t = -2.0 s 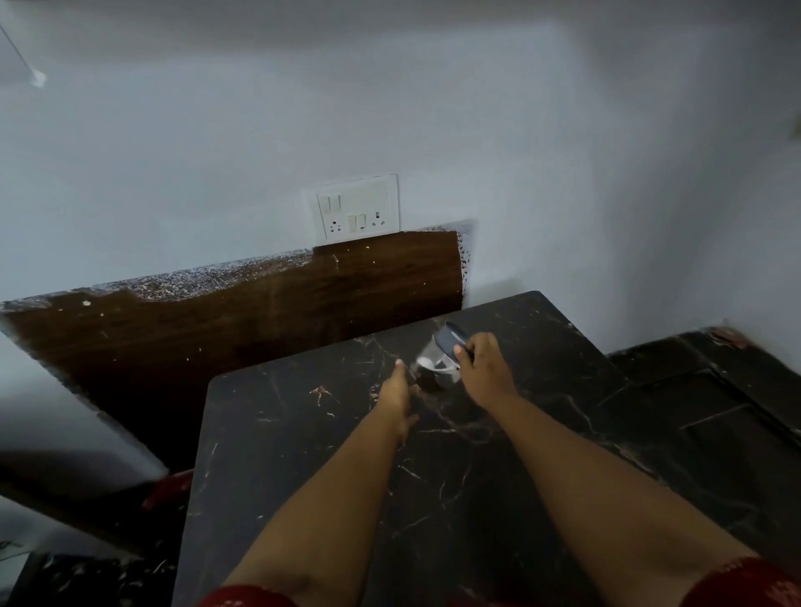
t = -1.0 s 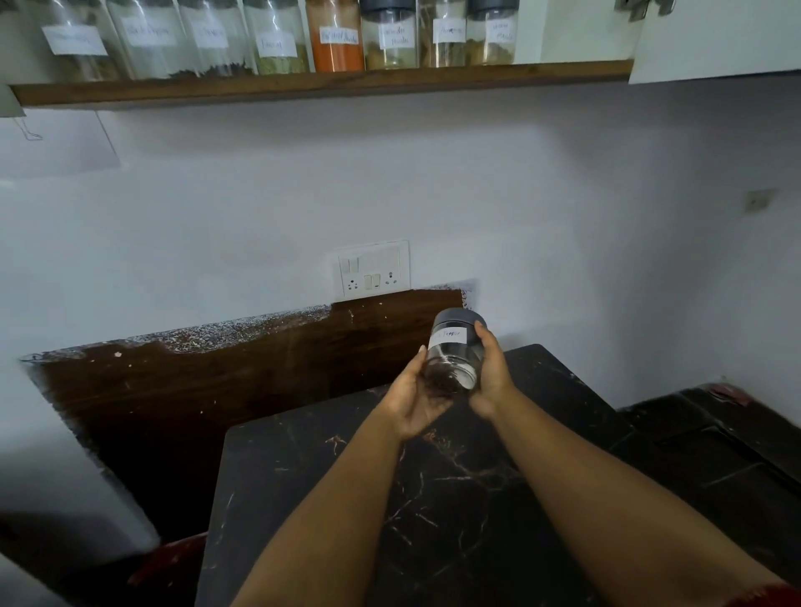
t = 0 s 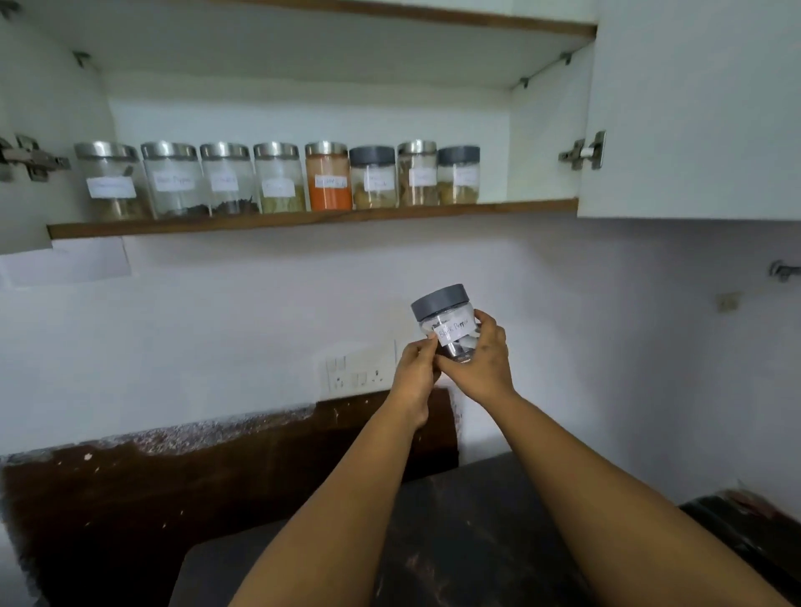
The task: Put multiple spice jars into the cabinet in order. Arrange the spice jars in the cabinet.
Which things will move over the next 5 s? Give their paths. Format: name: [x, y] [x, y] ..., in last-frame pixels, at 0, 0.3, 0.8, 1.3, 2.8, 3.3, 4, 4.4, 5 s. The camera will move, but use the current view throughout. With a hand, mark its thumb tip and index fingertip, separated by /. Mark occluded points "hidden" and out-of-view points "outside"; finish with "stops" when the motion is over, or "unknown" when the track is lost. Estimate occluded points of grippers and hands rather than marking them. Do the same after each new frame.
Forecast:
grey-lidded black pepper jar: [447, 323] [492, 198] [501, 173] stops
steel-lidded jar of brown seeds: [113, 181] [113, 181] [113, 181] [113, 181] [113, 181] [124, 197] [133, 195] [139, 193] [136, 182]
steel-lidded black pepper jar: [175, 180] [175, 180] [175, 180] [175, 180] [175, 180] [175, 180] [178, 188] [186, 191] [198, 198]
left hand: [436, 337]/[442, 344] [476, 205]/[449, 205] [446, 212]/[432, 202] [429, 218]/[434, 197] [386, 210]/[383, 197] [122, 142]/[130, 142] [93, 148]/[115, 152] [106, 156]/[133, 156] [112, 161]/[139, 146]
right hand: [431, 356]/[471, 312] [471, 223]/[517, 192] [486, 194]/[518, 184] [486, 197]/[522, 186] [437, 198]/[447, 181] [230, 154]/[226, 134] [187, 147]/[169, 145] [181, 158]/[183, 154] [174, 155]/[159, 132]

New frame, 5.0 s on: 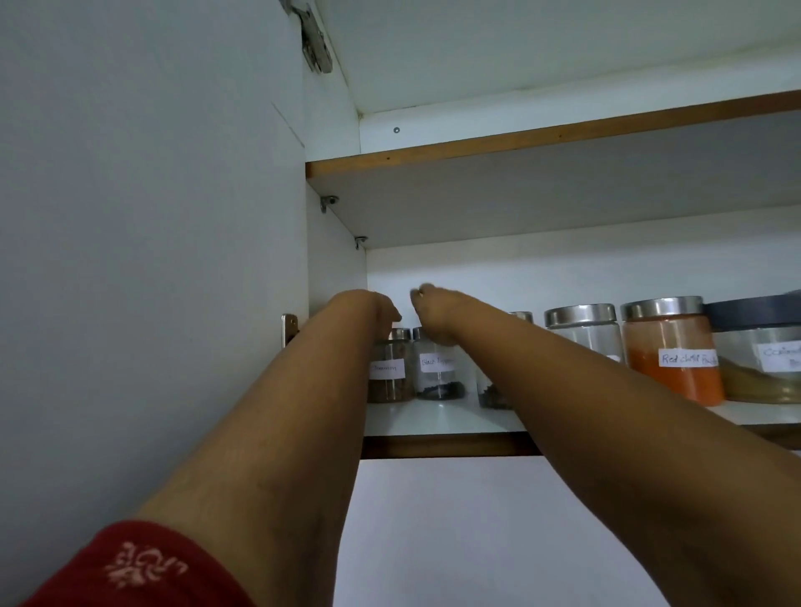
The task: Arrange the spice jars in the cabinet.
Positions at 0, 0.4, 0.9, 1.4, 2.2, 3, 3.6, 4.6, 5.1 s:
steel-lidded cloves jar: [491, 388] [491, 388] [510, 362] [492, 362] [493, 354] stops
steel-lidded green fennel jar: [586, 332] [586, 332] [576, 357] [546, 359] [573, 358] stops
red chilli powder jar: [672, 350] [672, 350] [672, 350] [672, 350] [672, 350] [667, 355] [603, 355] stops
grey-lidded coriander powder jar: [757, 349] [757, 349] [757, 349] [757, 349] [757, 349] [750, 349] [672, 352] [697, 340] [697, 340]
left hand: [371, 334]/[393, 315] [468, 282]/[495, 273] [496, 307]/[520, 309] [477, 326]/[506, 316] [508, 308]/[532, 278] [658, 291]/[674, 290] [587, 329]/[605, 307] [670, 275]/[677, 205] outside
right hand: [438, 323]/[420, 299] [565, 248]/[564, 244] [588, 304]/[565, 303] [548, 318]/[542, 312] [598, 267]/[570, 245] outside/[745, 296] [689, 312]/[669, 313] outside outside

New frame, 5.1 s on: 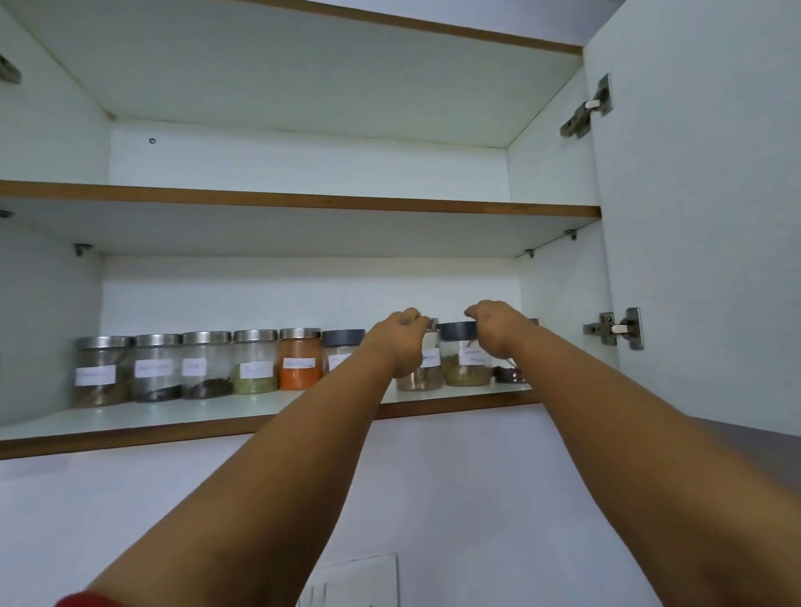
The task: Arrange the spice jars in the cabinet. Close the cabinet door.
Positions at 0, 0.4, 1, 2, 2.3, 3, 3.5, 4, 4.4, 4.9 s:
grey-lidded black pepper jar: [508, 367] [508, 367] [508, 367] [499, 350] [474, 349] stops
steel-lidded cinnamon jar: [421, 360] [402, 356] [391, 355] stops
grey-lidded garam masala jar: [464, 353] [443, 353] [430, 353] stops
wooden cabinet door: [703, 219] [703, 219] [703, 219] [703, 219] [703, 219] [703, 219] [703, 219] [703, 219] [703, 219] outside
left hand: [410, 348]/[424, 314] [391, 333]/[408, 315] [381, 335]/[401, 306] [486, 381]/[464, 402] [488, 380]/[464, 397] [489, 381]/[468, 398] [474, 401]/[467, 396] [540, 461]/[499, 410] outside outside
right hand: [491, 333]/[470, 312] [463, 331]/[448, 325] [447, 332]/[426, 320] [509, 328]/[510, 322] [494, 332]/[482, 325] [493, 324]/[483, 300] [496, 384]/[497, 386] [578, 408]/[581, 375] outside outside

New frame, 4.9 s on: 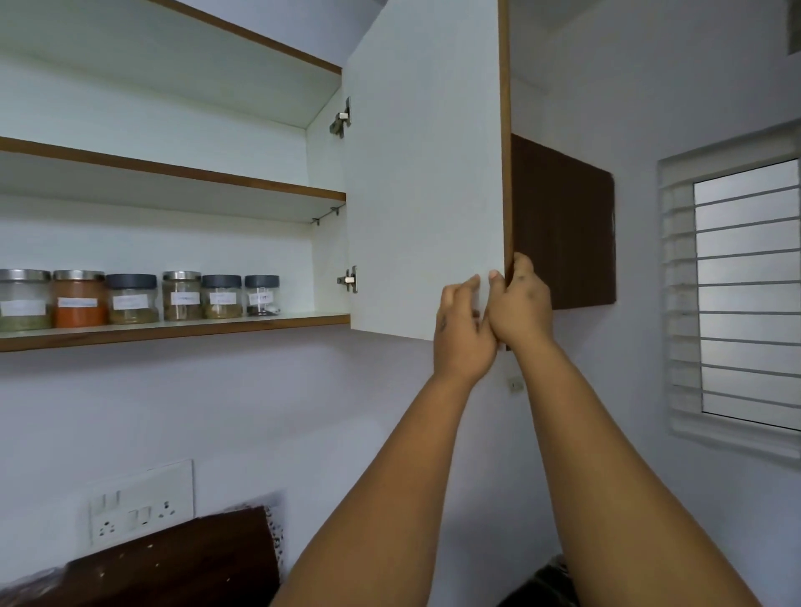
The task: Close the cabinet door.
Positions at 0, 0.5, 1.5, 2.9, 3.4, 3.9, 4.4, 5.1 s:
wooden cabinet door: [428, 169] [310, 185] [279, 203] [242, 184] stops
left hand: [495, 303]/[474, 273] [273, 253]/[262, 237] [115, 309]/[112, 279] unknown
right hand: [500, 269]/[510, 256] [275, 233]/[290, 230] [177, 316]/[156, 270] unknown

